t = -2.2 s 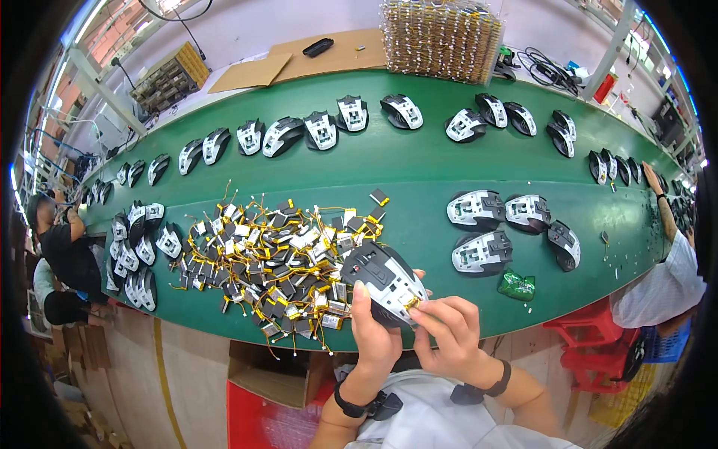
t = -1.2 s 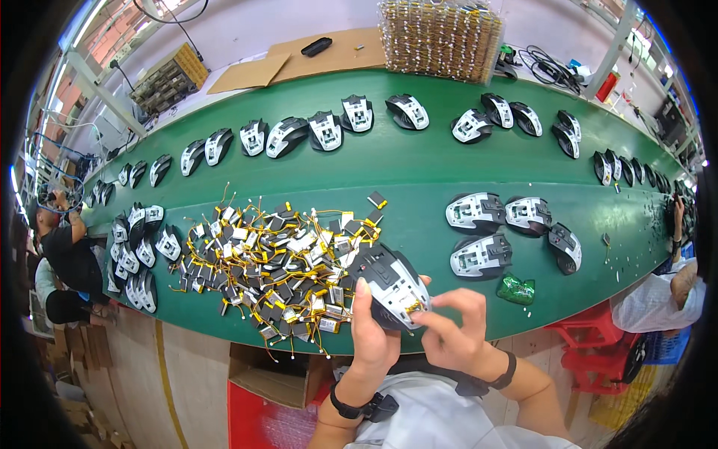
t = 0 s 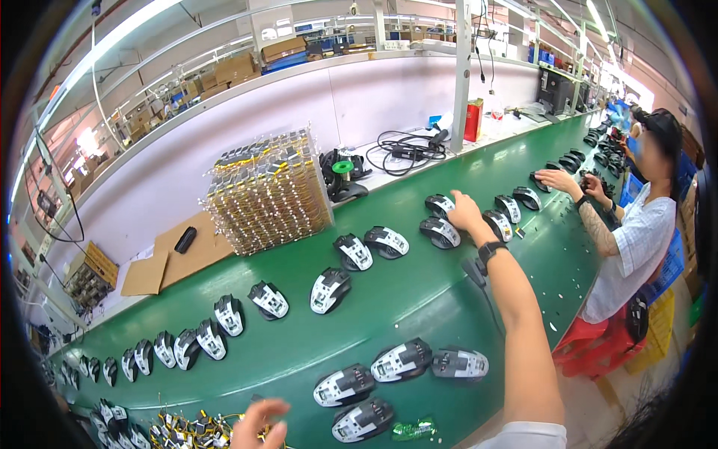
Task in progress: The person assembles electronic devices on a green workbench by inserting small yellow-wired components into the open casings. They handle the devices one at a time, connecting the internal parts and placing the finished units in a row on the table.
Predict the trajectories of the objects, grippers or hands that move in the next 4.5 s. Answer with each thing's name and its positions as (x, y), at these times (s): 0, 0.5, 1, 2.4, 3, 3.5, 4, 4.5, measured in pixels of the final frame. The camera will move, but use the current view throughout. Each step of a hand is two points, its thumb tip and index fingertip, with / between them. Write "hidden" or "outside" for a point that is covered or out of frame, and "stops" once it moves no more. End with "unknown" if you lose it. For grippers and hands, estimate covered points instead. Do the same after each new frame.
black and silver mouse casing: (440, 232) (441, 229) (443, 233) (496, 341) stops
black and silver mouse casing: (441, 205) (456, 219) (458, 226) (492, 315) stops
black and silver mouse casing: (330, 290) (342, 287) (389, 318) (447, 316) stops
black and silver mouse casing: (352, 253) (352, 253) (352, 253) (365, 254) (366, 285) (416, 388) (407, 395) (407, 395)
black and silver mouse casing: (386, 241) (386, 241) (386, 241) (386, 241) (419, 248) (455, 354) (448, 360) (448, 360)
black and silver mouse casing: (268, 300) (268, 300) (268, 300) (268, 300) (268, 300) (268, 300) (268, 300) (313, 315)
black and silver mouse casing: (229, 314) (229, 314) (229, 314) (229, 314) (229, 314) (229, 314) (245, 302) (272, 302)
left hand: (283, 427)/(275, 403) (358, 299)/(329, 273) (411, 316)/(382, 294) (367, 277)/(381, 253) (377, 296)/(363, 271) (408, 409)/(440, 367) (274, 320)/(256, 289) (287, 306)/(254, 287)
right hand: (451, 214)/(460, 195) (439, 245)/(430, 215) (435, 253)/(443, 216) (464, 264)/(470, 249) (404, 253)/(397, 229) (458, 368)/(437, 332) (336, 291)/(338, 265) (329, 322)/(295, 306)

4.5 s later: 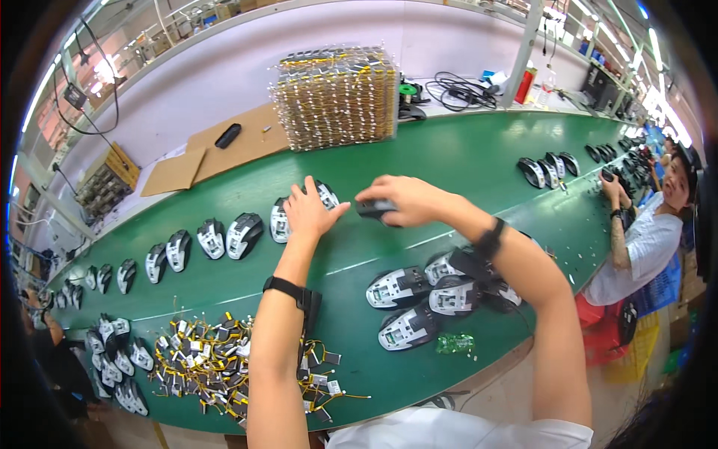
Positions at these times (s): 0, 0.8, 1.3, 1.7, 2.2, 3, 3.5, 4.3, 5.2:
black and silver mouse casing: (378, 208) (477, 275) stops
black and silver mouse casing: (322, 199) (351, 238) (353, 324) stops
black and silver mouse casing: (280, 220) (280, 220) (280, 220) (316, 222) (283, 244) (281, 431) (297, 416) (310, 390) (290, 399)
small yellow-wired battery: (333, 387) (333, 387) (333, 387) (333, 387) (333, 387) (333, 387) (345, 406) (384, 384) (366, 411)
left hand: (339, 204)/(307, 180) (351, 261)/(346, 212) (363, 317)/(342, 278) (358, 223)/(325, 207) (281, 209)/(280, 205) (250, 422)/(271, 383) (270, 400)/(302, 372) (312, 394)/(315, 354) (296, 419)/(298, 346)
right hand: (390, 218)/(359, 197) (481, 298)/(473, 259) (453, 332)/(451, 306) (428, 362)/(425, 341) (375, 395)/(351, 385) (376, 388)/(353, 390) (373, 412)/(365, 410) (376, 378)/(377, 376) (356, 409)/(354, 404)

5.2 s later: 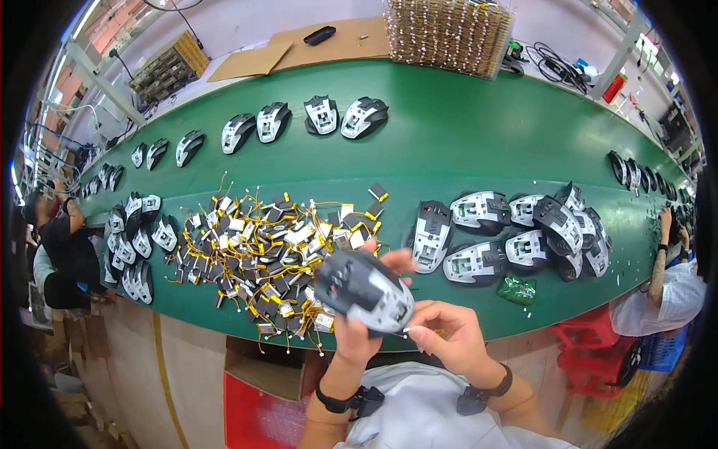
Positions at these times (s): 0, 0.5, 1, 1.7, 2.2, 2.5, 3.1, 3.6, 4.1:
black and silver mouse casing: (365, 291) (387, 291) (396, 293) (406, 285) (411, 283) (415, 285) (400, 288) (403, 289) (408, 274)
small yellow-wired battery: (435, 332) hidden hidden hidden hidden hidden (456, 320) (475, 304) (495, 286)
left hand: (354, 325)/(370, 241) (362, 288)/(390, 240) (378, 283)/(399, 250) (388, 266)/(420, 258) (392, 265)/(421, 255) (391, 266)/(427, 257) (380, 310)/(389, 234) (394, 332)/(393, 238) (392, 290)/(395, 229)
right hand: (412, 332)/(411, 326) (435, 324)/(437, 317) (442, 328)/(433, 316) (453, 326)/(445, 316) (453, 325)/(441, 310) (445, 327)/(442, 314) (425, 323)/(412, 322) (421, 326)/(409, 326) (478, 315)/(478, 274)

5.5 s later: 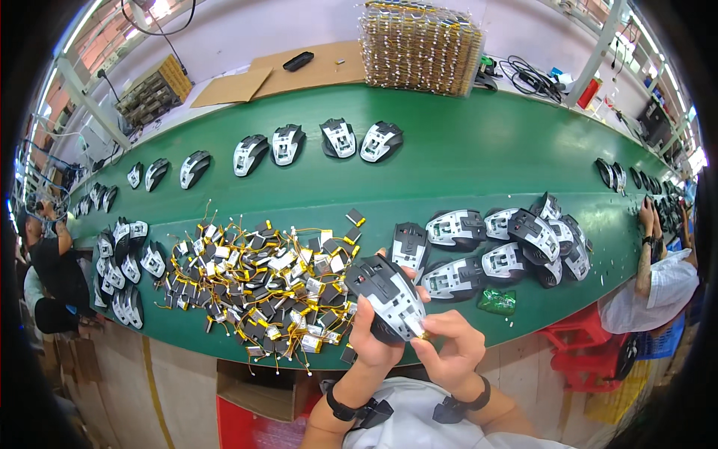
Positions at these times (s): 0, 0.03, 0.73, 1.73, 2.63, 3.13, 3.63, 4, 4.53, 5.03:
black and silver mouse casing: (386, 297) (387, 297) (392, 298) (396, 292) (397, 298) (419, 235) (470, 191) (495, 168) stops
black and silver mouse casing: (380, 141) (380, 141) (380, 141) (380, 141) (380, 141) (380, 141) (380, 141) (405, 143) (274, 367) (251, 355)
left hand: (355, 300)/(380, 254) (355, 299)/(380, 255) (354, 289)/(387, 259) (360, 282)/(396, 256) (363, 287)/(396, 261) (376, 287)/(372, 245) (368, 320)/(368, 287) (327, 325)/(323, 292) (282, 350)/(309, 296) (268, 333)/(287, 288)
right hand: (412, 339)/(422, 322) (413, 338)/(423, 323) (431, 338)/(417, 325) (420, 335)/(423, 321) (428, 339)/(417, 322) (432, 239)/(426, 209) (424, 131)/(445, 120) (403, 150)/(405, 127) (313, 216)/(310, 206) (345, 270)/(343, 266)

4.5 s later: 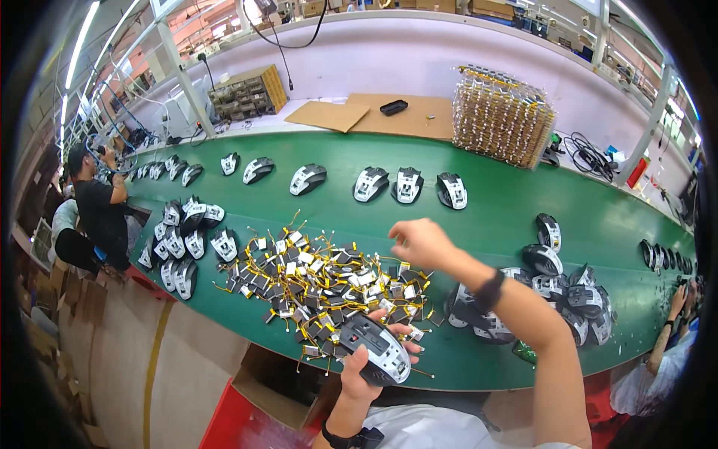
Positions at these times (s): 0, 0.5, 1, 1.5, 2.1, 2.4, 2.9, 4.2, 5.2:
black and silver mouse casing: (375, 349) (357, 335) (415, 332) (414, 334) (434, 333) (436, 332) (438, 333) (425, 329) (412, 347)
small yellow-wired battery: hidden (429, 314) (467, 350) (464, 352) hidden hidden hidden hidden hidden
left hand: (356, 349)/(384, 311) (349, 332)/(367, 301) (380, 341)/(406, 294) (384, 344)/(404, 295) (399, 314)/(441, 309) (403, 315)/(441, 310) (406, 315)/(438, 313) (397, 316)/(430, 309) (404, 367)/(422, 307)
right hand: (396, 249)/(394, 240) (426, 293)/(423, 291) (448, 350)/(450, 348) (455, 351)/(451, 356) (461, 372)/(454, 358) (465, 375)/(462, 362) (467, 375)/(469, 368) (456, 374)/(447, 359) (434, 371)/(423, 378)

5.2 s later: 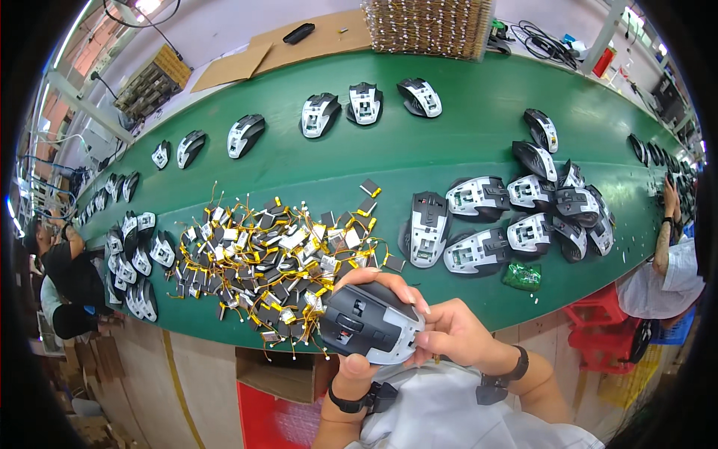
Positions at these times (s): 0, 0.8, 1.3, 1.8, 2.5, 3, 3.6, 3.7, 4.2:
black and silver mouse casing: (371, 323) (374, 302) (352, 298) (367, 294) (374, 294) (364, 291) (379, 293) (376, 291) (444, 157)
small yellow-wired battery: hidden (456, 280) (401, 313) (397, 326) (400, 319) (389, 302) (408, 314) (396, 313) (448, 186)
left hand: (356, 369)/(370, 265) (345, 318)/(372, 249) (314, 310)/(343, 246) (316, 280)/(375, 250) (328, 282)/(386, 252) (318, 276)/(368, 251) (329, 278)/(389, 243) (314, 275)/(383, 235) (413, 107)/(436, 112)
right hand: (415, 337)/(404, 345) (449, 288)/(460, 254) (406, 321)/(408, 299) (424, 339)/(407, 325) (407, 325)/(411, 305) (402, 325)/(391, 309) (425, 334)/(410, 323) (450, 359)/(438, 347) outside

